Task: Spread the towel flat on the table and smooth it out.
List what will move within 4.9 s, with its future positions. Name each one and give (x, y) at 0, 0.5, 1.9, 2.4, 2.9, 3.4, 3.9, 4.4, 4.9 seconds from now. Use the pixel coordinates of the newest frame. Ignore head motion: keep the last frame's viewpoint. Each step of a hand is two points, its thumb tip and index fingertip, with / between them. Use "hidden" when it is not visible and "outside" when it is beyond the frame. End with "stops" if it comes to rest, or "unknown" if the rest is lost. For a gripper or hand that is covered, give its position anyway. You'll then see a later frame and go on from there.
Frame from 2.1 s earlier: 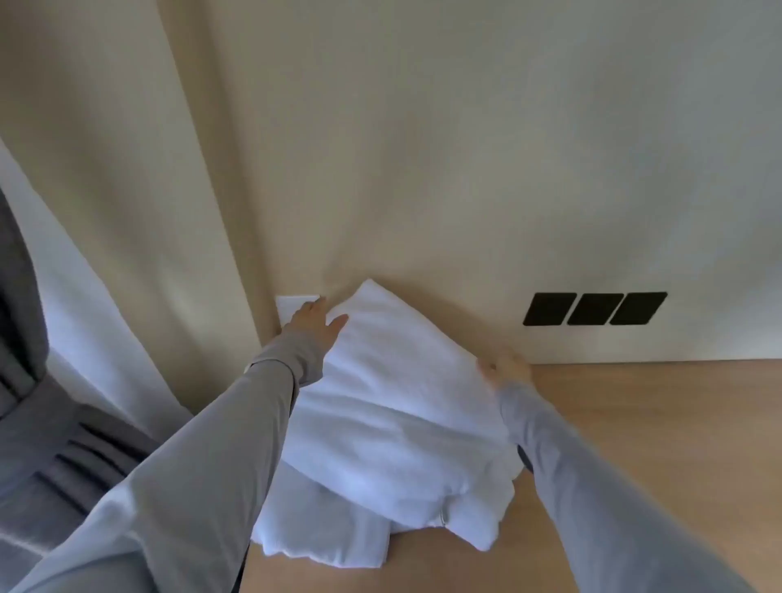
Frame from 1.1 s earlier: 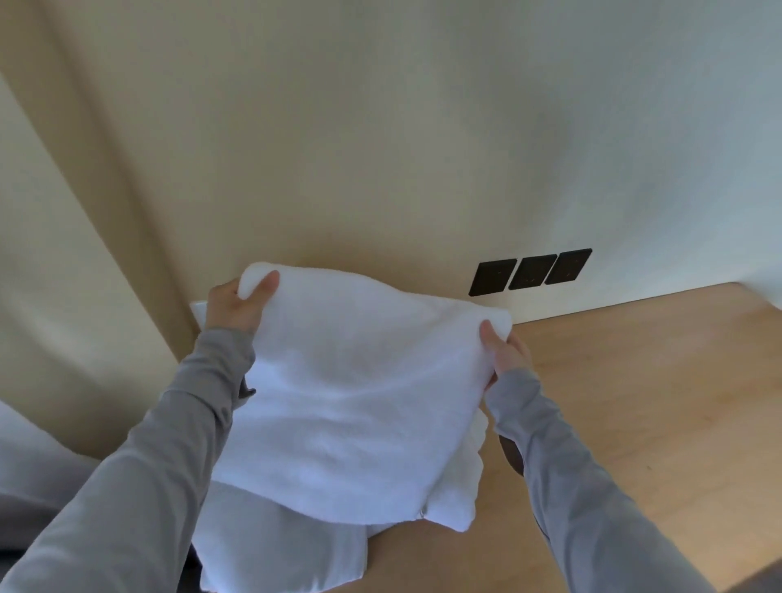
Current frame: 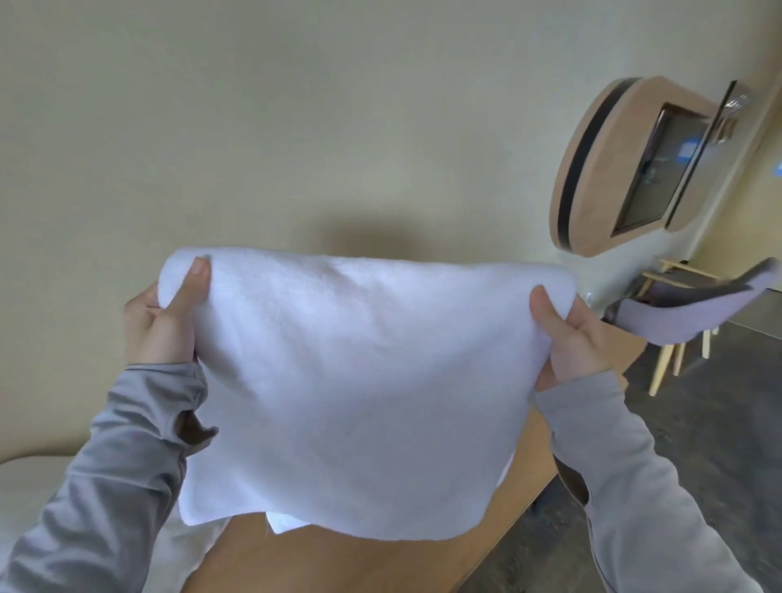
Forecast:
white towel: (370, 391) (454, 328) (411, 422) (440, 399) (445, 407) (448, 404) (434, 398) (404, 387) (415, 377)
left hand: (202, 257)/(184, 303) (367, 255)/(350, 277) (367, 439)/(334, 479) (359, 427)/(324, 437) (412, 436)/(368, 438) (414, 448)/(373, 446) (311, 449)/(271, 460) (310, 441)/(299, 436) (303, 419)/(309, 424)
right hand: (529, 287)/(521, 284) (555, 277)/(545, 280) (432, 383)/(437, 379) (483, 358)/(488, 345) (468, 410)/(458, 387) (470, 408)/(459, 392) (361, 424)/(347, 410) (298, 416)/(286, 409) (310, 393)/(313, 393)

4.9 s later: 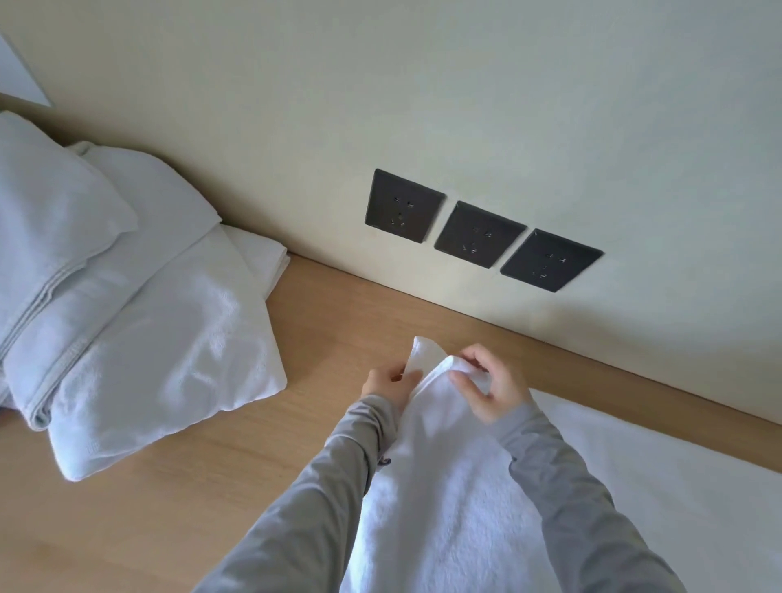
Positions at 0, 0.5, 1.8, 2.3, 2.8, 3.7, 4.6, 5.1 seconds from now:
white towel: (635, 514) (650, 528) (593, 588) (587, 586) (575, 585) outside hidden hidden
left hand: (422, 370)/(424, 381) (450, 384)/(453, 403) (492, 425)/(501, 436) (500, 445)/(508, 434) (442, 512)/(435, 482) (404, 569)/outside unknown
right hand: (450, 370)/(455, 372) (455, 378)/(469, 370) (535, 451)/(536, 443) (521, 437)/(521, 425) (520, 411)/(534, 410) (703, 353)/(696, 340) unknown

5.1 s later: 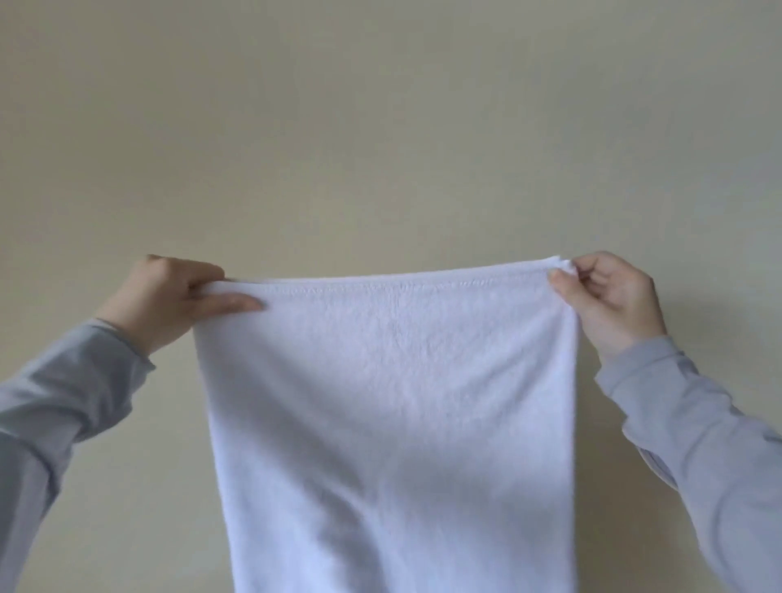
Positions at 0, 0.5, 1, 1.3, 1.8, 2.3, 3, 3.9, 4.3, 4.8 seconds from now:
white towel: (397, 440) (404, 390) (394, 442) (445, 457) (602, 464) (644, 557) outside outside outside outside
left hand: (257, 305)/(198, 307) (219, 251)/(162, 258) (259, 318)/(196, 324) (299, 346)/(255, 354) (428, 367)/(414, 346) (479, 457)/(451, 452) outside outside outside outside
right hand: (547, 274)/(560, 276) (577, 230)/(584, 235) (546, 290)/(550, 292) (588, 288)/(593, 290) (733, 264)/(747, 263) (719, 320)/(729, 317) (360, 550)/(362, 547) outside outside outside

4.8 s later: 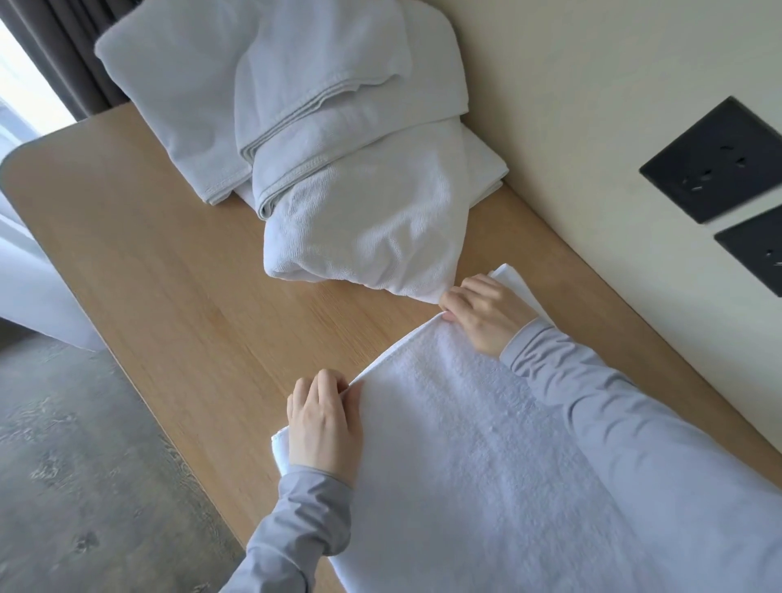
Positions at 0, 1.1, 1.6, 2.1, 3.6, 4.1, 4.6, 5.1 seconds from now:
white towel: (489, 483) (464, 466) (459, 462) (467, 483) (588, 563) outside outside (552, 551)
left hand: (347, 382)/(344, 397) (334, 384)/(304, 425) (330, 386)/(303, 424) (311, 401)/(315, 381) (467, 511)/(449, 447) (518, 561)/(478, 478) outside/(531, 576) outside
right hand: (445, 300)/(453, 307) (455, 287)/(482, 273) (479, 271)/(498, 273) (495, 292)/(483, 271) (510, 517)/(511, 459) (667, 508)/(671, 450) outside outside

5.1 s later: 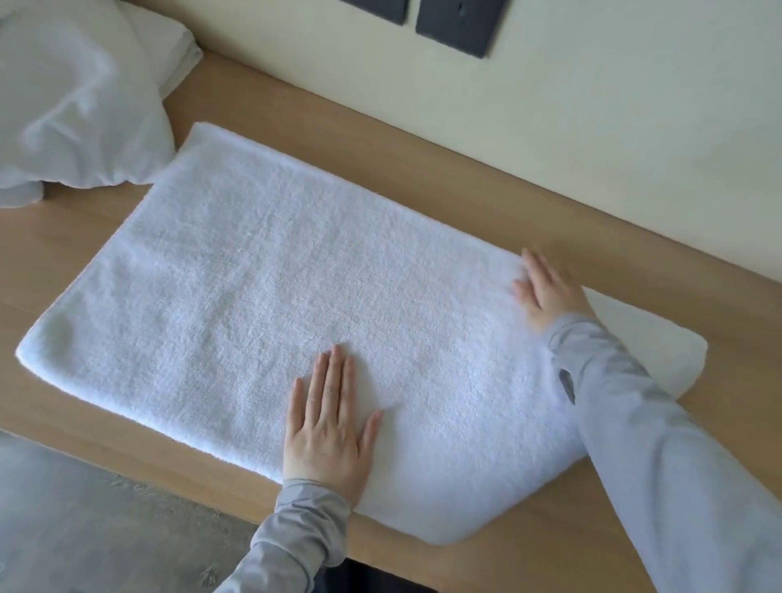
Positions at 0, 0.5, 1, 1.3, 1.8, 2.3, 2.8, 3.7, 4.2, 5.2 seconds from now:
white towel: (348, 324) (344, 334) (333, 326) (326, 316) (384, 348) (414, 365) (453, 376) (441, 369) stops
left hand: (374, 408)/(343, 362) (536, 544)/(536, 426) (481, 374)/(474, 357) (463, 361)/(456, 352) (478, 343)/(469, 334) (472, 372)/(450, 322) (542, 364)/(525, 308) (459, 322)/(442, 278) (454, 326)/(441, 280) (451, 323)/(441, 280)
right hand: (517, 277)/(527, 248) (602, 416)/(605, 417) (584, 342)/(626, 328) (533, 324)/(542, 317) (667, 393)/(680, 411) (656, 555)/(683, 558) (671, 566)/(692, 577) (438, 429)/(448, 379) (656, 406)/(678, 383) (550, 367)/(576, 330)

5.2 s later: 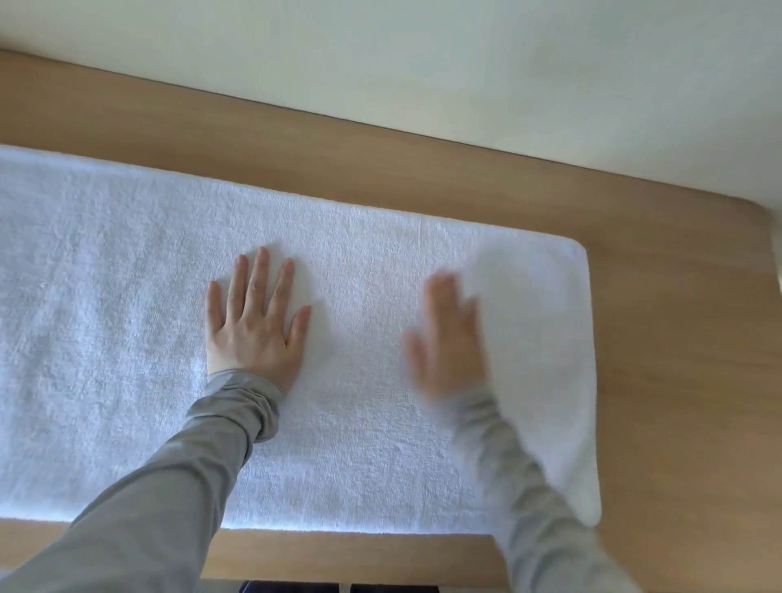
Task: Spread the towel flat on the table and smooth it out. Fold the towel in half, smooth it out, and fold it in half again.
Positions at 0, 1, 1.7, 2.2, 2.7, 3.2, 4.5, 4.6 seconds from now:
white towel: (293, 361) (287, 355) (333, 390) (350, 373) (421, 447) (253, 426) (26, 331) (33, 326)
left hand: (302, 305)/(286, 259) (301, 306)/(283, 260) (385, 492)/(316, 551) (551, 487)/(518, 510) outside/(599, 560) outside outside outside
right hand: (414, 327)/(438, 281) (426, 326)/(432, 278) (536, 244)/(531, 226) (540, 258)/(535, 228) (551, 155)/(558, 153) (390, 97)/(388, 66) outside outside

